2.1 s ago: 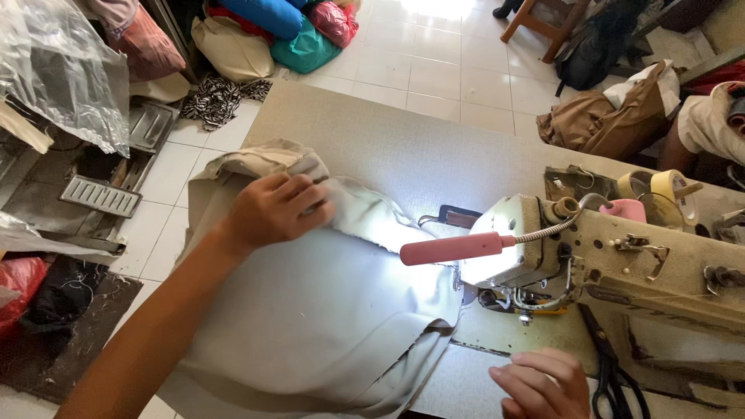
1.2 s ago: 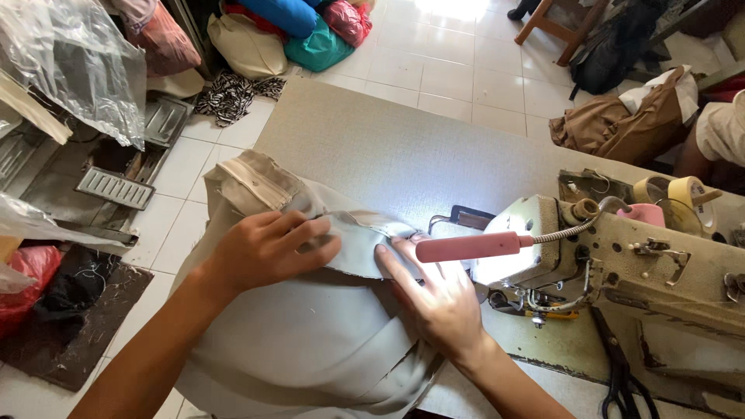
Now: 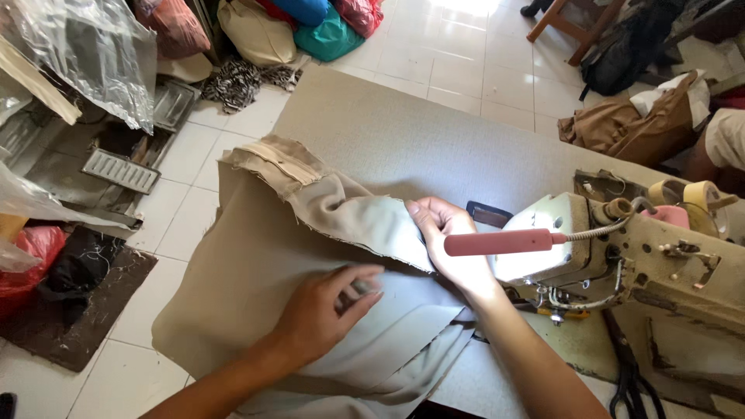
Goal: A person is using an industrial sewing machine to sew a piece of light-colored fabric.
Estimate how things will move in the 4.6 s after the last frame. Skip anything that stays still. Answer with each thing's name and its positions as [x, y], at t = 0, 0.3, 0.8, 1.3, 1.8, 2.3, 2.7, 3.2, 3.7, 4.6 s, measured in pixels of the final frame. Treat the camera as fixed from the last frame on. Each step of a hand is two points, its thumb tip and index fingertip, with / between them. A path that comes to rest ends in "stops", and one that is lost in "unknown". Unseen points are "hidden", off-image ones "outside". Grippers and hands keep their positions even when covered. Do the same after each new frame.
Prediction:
light beige fabric garment with zipper: [309, 285] [307, 290] [312, 288] [310, 289] [312, 289] [327, 292] [346, 305] [351, 314] [343, 310] [342, 307]
left hand: [381, 294]/[376, 283] [412, 251]/[371, 217] [386, 269]/[366, 290] [383, 275]/[381, 288] [384, 308]/[386, 309] [426, 366]/[431, 329] [455, 328]/[452, 326] [465, 330]/[474, 316] [449, 307]/[455, 272] [460, 338]/[469, 333]
right hand: [412, 206]/[403, 224] [398, 225]/[398, 228] [404, 222]/[402, 228] [406, 214]/[405, 230] [409, 250]/[424, 208] [483, 367]/[462, 347] [477, 374]/[480, 372] [486, 382]/[488, 381] [481, 387]/[482, 385] [470, 387]/[476, 384]

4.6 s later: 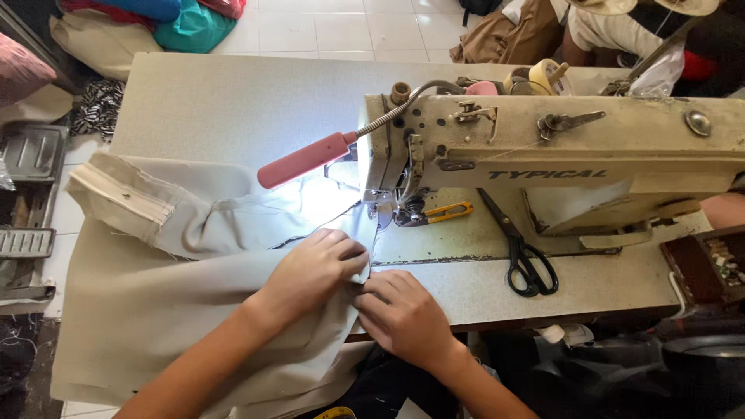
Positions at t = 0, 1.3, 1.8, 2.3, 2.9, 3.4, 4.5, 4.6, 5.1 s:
yellow thread snips: [442, 213] [386, 236] [386, 236] [388, 230] [408, 232] [426, 233] stops
right hand: [357, 310]/[362, 305] [378, 242]/[383, 234] [378, 243]/[384, 239] [382, 234]/[387, 225] [395, 240]/[395, 219] [374, 287]/[367, 278] stops

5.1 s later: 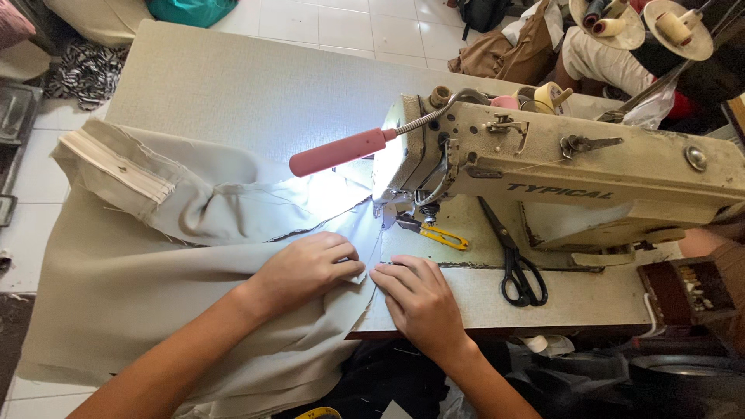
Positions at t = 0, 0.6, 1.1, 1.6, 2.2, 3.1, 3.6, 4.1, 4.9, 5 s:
left hand: [354, 273]/[359, 269] [354, 267]/[360, 265] [357, 264]/[361, 261] [357, 264]/[365, 260] [373, 267]/[375, 265] [366, 268]/[370, 267] [368, 266]/[370, 265] [372, 262]/[370, 261] [374, 252]/[373, 251] [372, 253]/[372, 251]

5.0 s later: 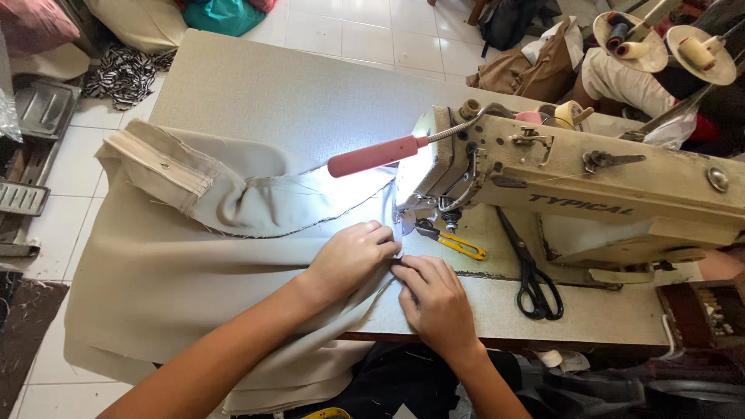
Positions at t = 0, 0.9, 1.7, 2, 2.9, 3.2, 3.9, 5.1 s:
yellow thread snips: [455, 242] [455, 242] [455, 242] [448, 242] [412, 253] [414, 251] [418, 244] [423, 225]
left hand: [390, 257]/[390, 255] [372, 268]/[381, 267] [368, 273]/[374, 268] [367, 271]/[373, 268] [367, 272]/[375, 268] stops
right hand: [405, 284]/[394, 269] [391, 284]/[391, 276] [420, 261]/[423, 248] [441, 250]/[442, 243] [398, 259]/[413, 257] [401, 258]/[416, 256] [406, 249]/[420, 248] [416, 237]/[425, 230]

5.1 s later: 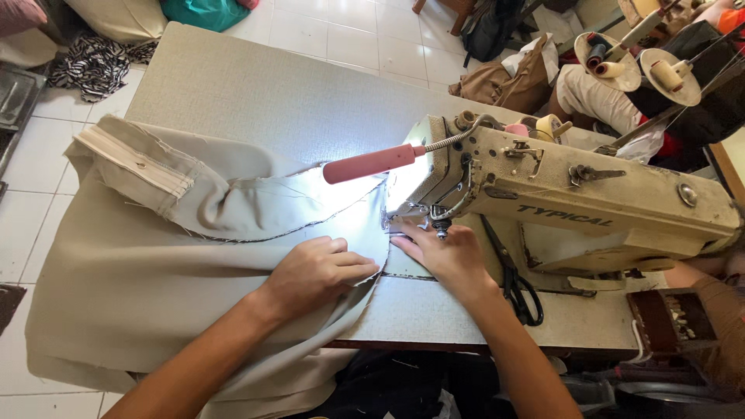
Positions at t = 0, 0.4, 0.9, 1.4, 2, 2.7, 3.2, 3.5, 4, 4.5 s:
yellow thread snips: [412, 232] [429, 234] [429, 234] [429, 234] [434, 229] [464, 236] stops
left hand: [351, 279]/[370, 273] [351, 278]/[372, 263] [372, 279]/[380, 275] [378, 288]/[382, 283] [376, 284]/[379, 283] [379, 287]/[387, 280] [381, 283]/[386, 273] [381, 275]/[384, 270] [381, 260]/[383, 261] [380, 257]/[381, 257]
right hand: [406, 243]/[414, 236] [388, 282]/[386, 267] [382, 301]/[377, 292] [382, 301]/[382, 298] [403, 281]/[420, 236] [382, 295]/[389, 275] [383, 291]/[401, 290] [381, 288]/[400, 287] [379, 287]/[397, 283] [383, 285]/[386, 264]

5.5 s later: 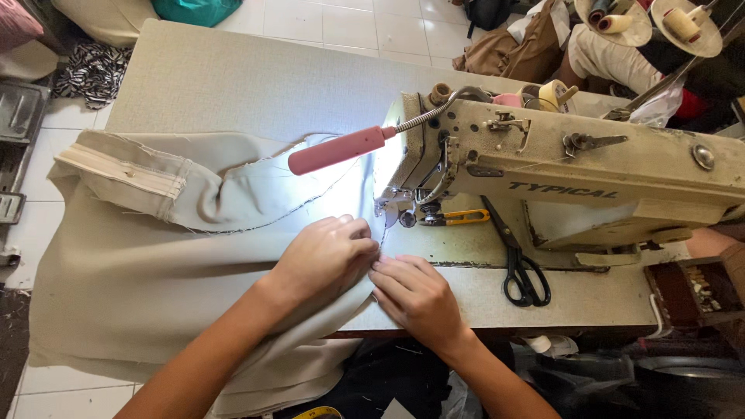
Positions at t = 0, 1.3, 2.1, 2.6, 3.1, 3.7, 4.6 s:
yellow thread snips: [459, 218] [459, 218] [459, 218] [459, 218] [459, 218] [401, 254] [390, 244]
left hand: [376, 252]/[366, 256] [361, 254]/[365, 254] [363, 244]/[364, 242] [358, 242]/[359, 238] [339, 235]/[330, 232] [330, 256]/[334, 257] [340, 264]/[336, 263]
right hand: [373, 285]/[370, 275] [371, 284]/[369, 272] [370, 281]/[368, 260] [371, 280]/[369, 258] [395, 259]/[394, 238] [398, 258]/[399, 247] [376, 248]/[393, 249]

